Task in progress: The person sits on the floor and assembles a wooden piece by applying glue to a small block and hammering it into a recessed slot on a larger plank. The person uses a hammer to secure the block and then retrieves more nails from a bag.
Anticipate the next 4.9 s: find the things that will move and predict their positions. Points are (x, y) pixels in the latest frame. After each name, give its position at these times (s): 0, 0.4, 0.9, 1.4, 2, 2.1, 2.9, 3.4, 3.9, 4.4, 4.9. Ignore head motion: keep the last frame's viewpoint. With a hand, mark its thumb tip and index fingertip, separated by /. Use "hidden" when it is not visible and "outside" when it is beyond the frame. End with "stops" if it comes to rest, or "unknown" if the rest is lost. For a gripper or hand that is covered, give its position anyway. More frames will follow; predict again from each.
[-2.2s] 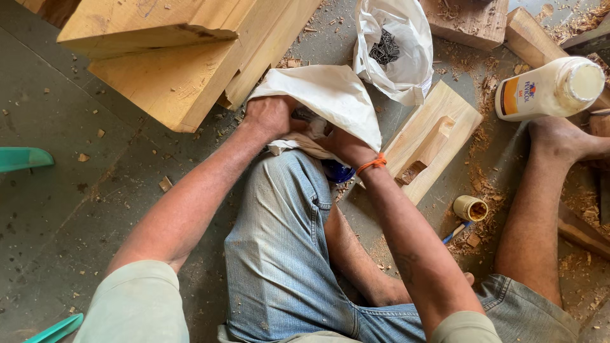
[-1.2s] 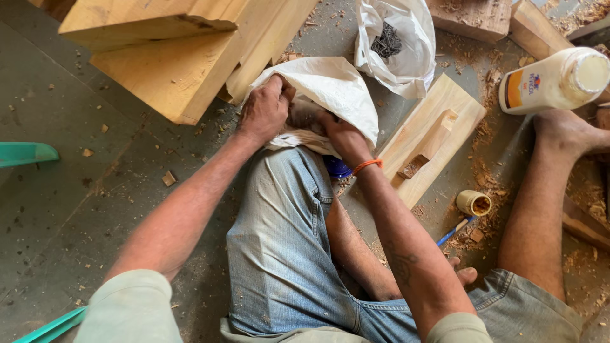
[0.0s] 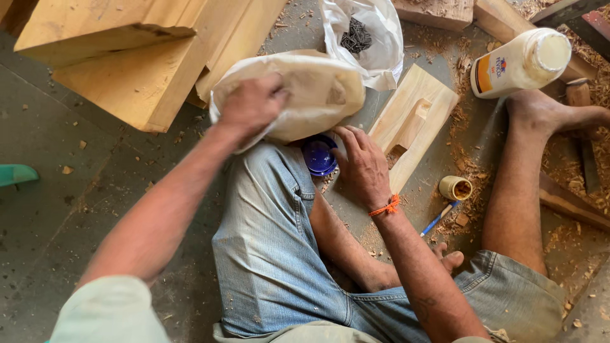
large white plastic bag of nails: (291, 97) (292, 103) (296, 103) (300, 102) (301, 111) (302, 107) (294, 107) (366, 135) (366, 135) (315, 99) (300, 100)
left hand: (285, 94)/(279, 95) (295, 131)/(302, 130) (295, 116)/(296, 107) (309, 93)/(320, 108) (288, 130)/(288, 127) (291, 122)/(283, 116) (304, 114)/(299, 111) (391, 144)/(390, 145) (360, 173)/(360, 164) (312, 91)/(318, 86) (292, 99)/(289, 95)
right hand: (332, 155)/(339, 130) (323, 156)/(323, 144) (322, 139)/(319, 134) (322, 133)/(319, 124) (309, 144)/(322, 124) (315, 142)/(332, 124) (419, 197)/(421, 200) (469, 223)/(464, 224) (454, 214)/(451, 210) (396, 187)/(397, 179) (339, 110)/(337, 104)

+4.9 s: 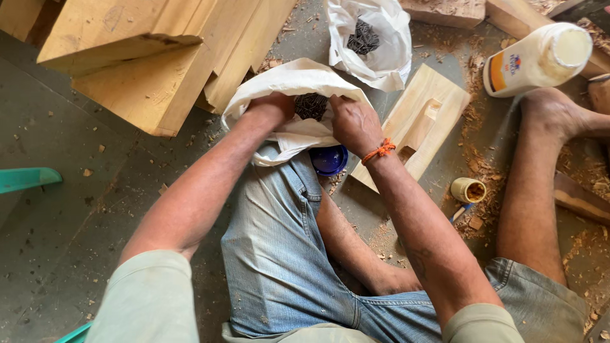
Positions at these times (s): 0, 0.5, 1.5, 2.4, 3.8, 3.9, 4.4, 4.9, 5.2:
large white plastic bag of nails: (297, 107) (298, 108) (288, 120) (288, 120) (309, 113) (308, 115) (305, 113) (299, 119) (309, 122)
small dark nails: hidden hidden (367, 162) (403, 161) hidden hidden hidden hidden (326, 126)
left hand: (291, 105)/(289, 101) (305, 93)/(299, 87) (369, 170)/(371, 164) (416, 165)/(414, 162) (315, 105)/(308, 110) (322, 106)/(311, 115) (325, 98)/(323, 95) (320, 117)/(305, 114) (332, 125)/(328, 128)
right hand: (338, 113)/(336, 107) (326, 128)/(330, 108) (470, 220)/(470, 225) outside outside outside outside outside outside

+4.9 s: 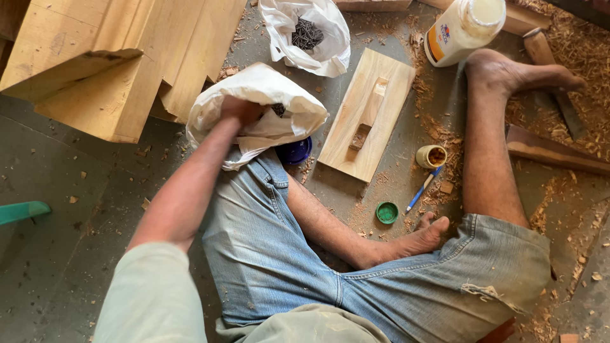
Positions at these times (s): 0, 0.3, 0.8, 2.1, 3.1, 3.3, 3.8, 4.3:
claw hammer: hidden hidden hidden (471, 96) outside (432, 75) (421, 86) (423, 86)
small dark nails: hidden (273, 113) (350, 186) (391, 82) hidden hidden hidden hidden
left hand: (276, 107)/(263, 108) (278, 110)/(277, 114) (349, 191)/(346, 191) (390, 83)/(394, 81) (392, 111)/(377, 89) stops
right hand: (564, 58)/(583, 83) (573, 74)/(586, 89) (583, 121)/outside (457, 126)/(481, 95) (495, 117)/(487, 106) (431, 99)/(449, 67) (426, 103)/(432, 99) (423, 109)/(440, 81)

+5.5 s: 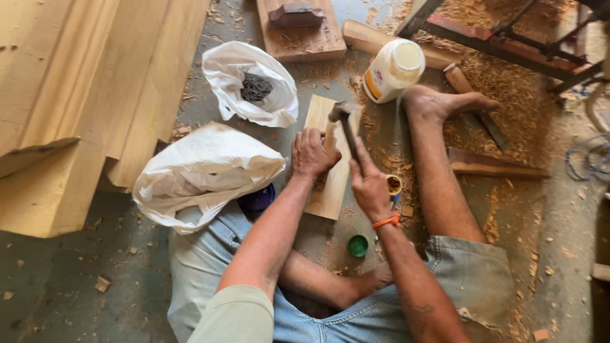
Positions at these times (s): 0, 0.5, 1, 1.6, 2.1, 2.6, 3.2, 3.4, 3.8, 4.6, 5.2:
claw hammer: (349, 135) (366, 120) (367, 123) (350, 134) (354, 120) (354, 137) (370, 211) (372, 207) (373, 206) (378, 182) (365, 184)
left hand: (337, 149)/(321, 133) (337, 150)/(321, 133) (336, 150)/(321, 133) (337, 150)/(320, 134) (335, 152)/(320, 136) (335, 140)/(319, 129) (320, 234)/(312, 229) (318, 234)/(312, 229) (322, 217)/(317, 217) (324, 165)/(326, 147) (324, 166)/(326, 142)
right hand: (353, 161)/(362, 135) (360, 155)/(372, 132) (359, 154)/(371, 127) (355, 158)/(365, 132) (364, 145)/(367, 122) (362, 164)/(367, 140) (371, 223)/(363, 214) (372, 223)/(365, 212) (373, 221)/(365, 213) (376, 215)/(386, 191) (371, 217)/(380, 189)

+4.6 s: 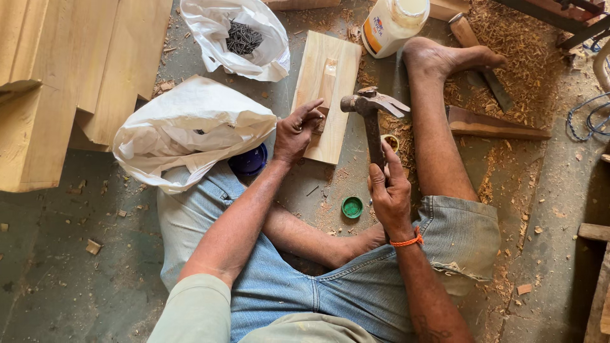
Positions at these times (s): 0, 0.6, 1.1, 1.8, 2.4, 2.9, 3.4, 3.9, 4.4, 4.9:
wooden plank with handle block: (324, 97) (324, 97) (324, 97) (324, 97) (324, 97) (324, 97) (324, 97) (324, 97) (327, 90) (375, 190)
claw hammer: (374, 133) (360, 135) (431, 135) (342, 140) (433, 106) (408, 133) (343, 139) (350, 134) (366, 146) (505, 162)
left hand: (319, 120)/(321, 101) (319, 121)/(321, 94) (320, 96)/(314, 79) (328, 94)/(319, 68) (326, 92)/(318, 65) (329, 94)/(320, 68) (330, 93)/(321, 68) (328, 90)/(320, 65) (337, 96)/(320, 81) (308, 170)/(304, 148)
right hand: (371, 167)/(381, 143) (365, 169)/(374, 139) (393, 175)/(411, 142) (358, 168)/(358, 140) (390, 164)/(391, 149) (379, 167)/(384, 139) (360, 164)/(358, 135) (361, 162)/(362, 137) (385, 170)/(384, 147) (477, 186)/(467, 171)

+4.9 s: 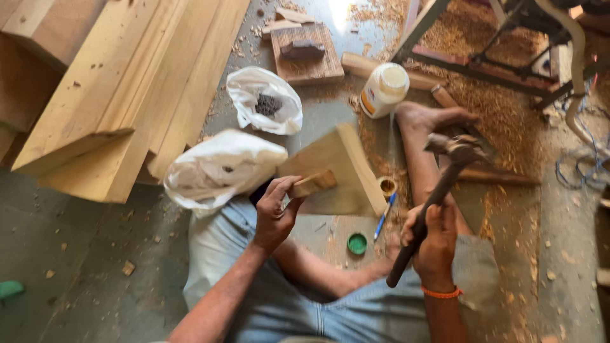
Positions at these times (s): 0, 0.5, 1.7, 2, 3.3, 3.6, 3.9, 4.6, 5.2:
wooden plank with handle block: (329, 177) (321, 180) (317, 179) (315, 179) (325, 242) (318, 276) (306, 273) (305, 266) (303, 265)
claw hammer: (444, 183) (385, 226) (346, 203) (349, 202) outside outside outside outside hidden
left hand: (301, 195)/(297, 177) (310, 203)/(302, 190) (308, 204)/(300, 190) (306, 206)/(300, 191) (324, 229)/(311, 222) (322, 261)/(305, 253) (318, 255)/(301, 252) (306, 241)/(300, 247) (302, 237)/(299, 244)
right hand: (430, 204)/(424, 195) (378, 260)/(402, 230) (343, 230)/(353, 209) (344, 229)/(353, 208) (489, 342)/(495, 340) (358, 241)/(350, 228) (331, 242)/(323, 234) (325, 290)/(310, 275) (336, 244)/(316, 227)

